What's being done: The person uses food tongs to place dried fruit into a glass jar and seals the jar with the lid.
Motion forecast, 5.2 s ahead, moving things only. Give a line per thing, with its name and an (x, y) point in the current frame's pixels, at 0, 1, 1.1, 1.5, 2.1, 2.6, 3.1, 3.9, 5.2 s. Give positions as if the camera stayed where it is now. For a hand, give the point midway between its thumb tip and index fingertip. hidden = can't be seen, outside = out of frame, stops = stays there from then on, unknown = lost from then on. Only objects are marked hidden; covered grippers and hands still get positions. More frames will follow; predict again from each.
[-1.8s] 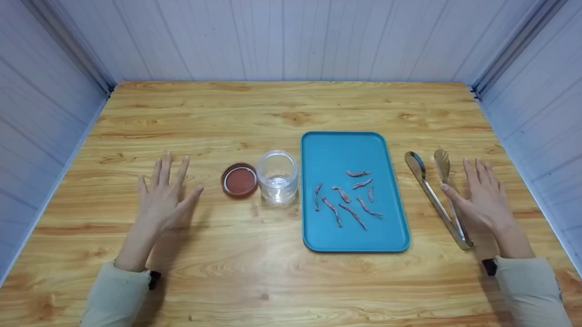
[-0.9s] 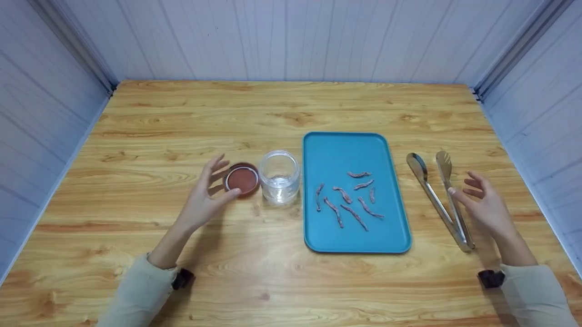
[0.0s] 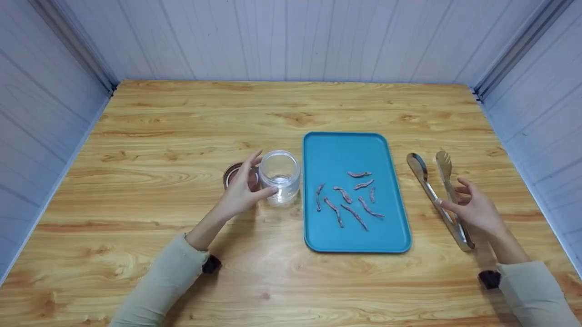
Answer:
metal food tongs: (444, 200) (445, 199) (446, 199) (451, 194) (451, 185) (440, 183) (427, 182) (415, 183) (410, 175)
curved dried fruit strip: (359, 175) (359, 175) (359, 175) (359, 175) (359, 175) (359, 175) (359, 175) (359, 175) (349, 161)
right hand: (448, 187) (443, 192) (444, 192) (453, 191) (452, 190) (444, 188) (427, 185) (413, 185) (410, 178)

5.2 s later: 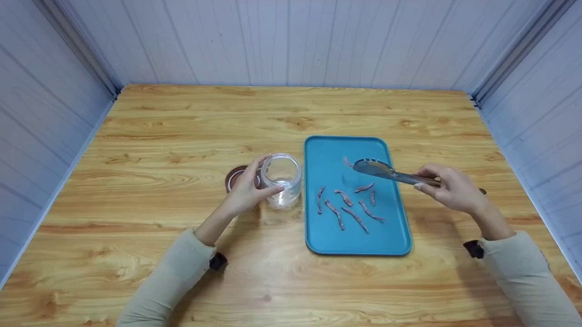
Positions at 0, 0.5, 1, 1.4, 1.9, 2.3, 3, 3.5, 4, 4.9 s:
metal food tongs: (409, 178) (403, 167) (385, 163) (360, 165) (343, 167) (347, 166) (385, 164) (402, 175) (412, 186) (414, 189)
curved dried fruit strip: (350, 164) (338, 156) (319, 153) (296, 159) (280, 164) hidden hidden hidden hidden hidden
right hand: (410, 181) (406, 171) (389, 166) (363, 167) (346, 169) (350, 168) (387, 166) (405, 178) (414, 188) (416, 190)

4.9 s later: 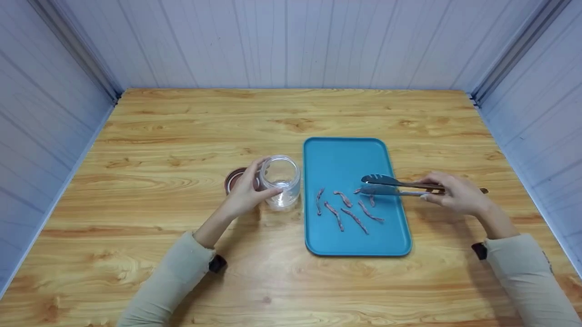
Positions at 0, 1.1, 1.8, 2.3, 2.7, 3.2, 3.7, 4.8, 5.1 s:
metal food tongs: (413, 189) (411, 187) (414, 180) (406, 171) (394, 162) (376, 154) (350, 159) (353, 160) (371, 157)
short dried fruit strip: (358, 192) (356, 188) (357, 174) (346, 167) (333, 159) (312, 151) (287, 158) hidden hidden
right hand: (415, 190) (413, 188) (416, 182) (407, 173) (396, 163) (379, 156) (354, 161) (357, 162) (375, 160)

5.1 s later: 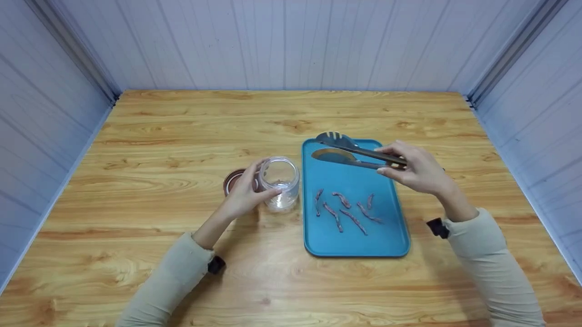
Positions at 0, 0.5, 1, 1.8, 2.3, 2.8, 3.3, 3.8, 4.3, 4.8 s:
metal food tongs: (369, 158) (386, 172) (395, 188) (393, 200) (385, 202) (383, 204) (383, 204) (387, 199) (393, 186) (389, 174)
thick dried fruit strip: (343, 200) (343, 200) (343, 200) (343, 200) (343, 200) (340, 201) (336, 200) (338, 192) (341, 176) (332, 165)
right hand: (374, 161) (391, 176) (396, 190) (392, 202) (386, 204) (384, 206) (385, 208) (388, 203) (395, 190) (392, 177)

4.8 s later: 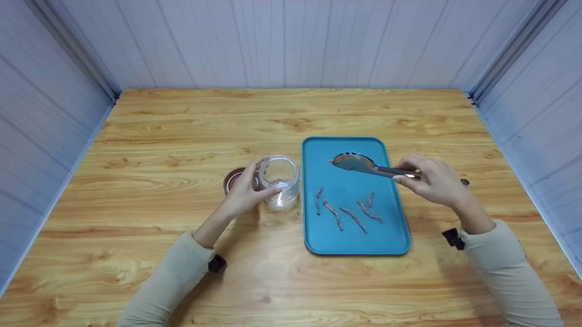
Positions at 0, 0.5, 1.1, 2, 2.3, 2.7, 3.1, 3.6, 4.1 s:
metal food tongs: (389, 172) (373, 167) (339, 170) (348, 167) (368, 164) (390, 175) (401, 191) (402, 208) (399, 213)
thick dried fruit strip: (332, 163) (314, 158) (281, 164) (280, 180) (280, 180) (280, 180) (280, 180) hidden hidden
right hand: (392, 175) (377, 172) (341, 175) (351, 171) (372, 168) (394, 179) (404, 195) (404, 211) (401, 215)

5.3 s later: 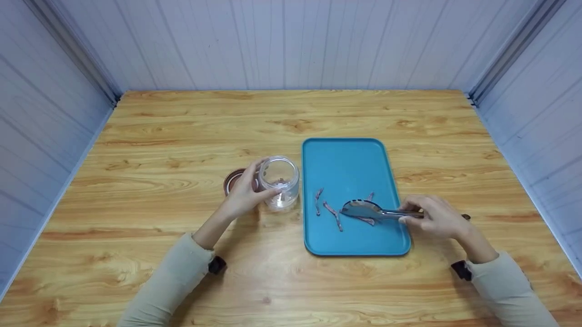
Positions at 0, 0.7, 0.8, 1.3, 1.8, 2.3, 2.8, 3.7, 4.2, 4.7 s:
metal food tongs: (396, 213) (393, 200) (391, 197) (387, 183) (370, 173) (349, 166) (332, 163) (338, 163) (378, 168) (407, 185)
long dried fruit strip: (359, 218) (356, 201) (355, 198) (349, 182) (333, 174) (313, 169) (295, 168) hidden hidden hidden
right hand: (397, 216) (396, 202) (395, 200) (389, 186) (374, 176) (353, 170) (334, 166) (341, 167) (381, 171) (410, 188)

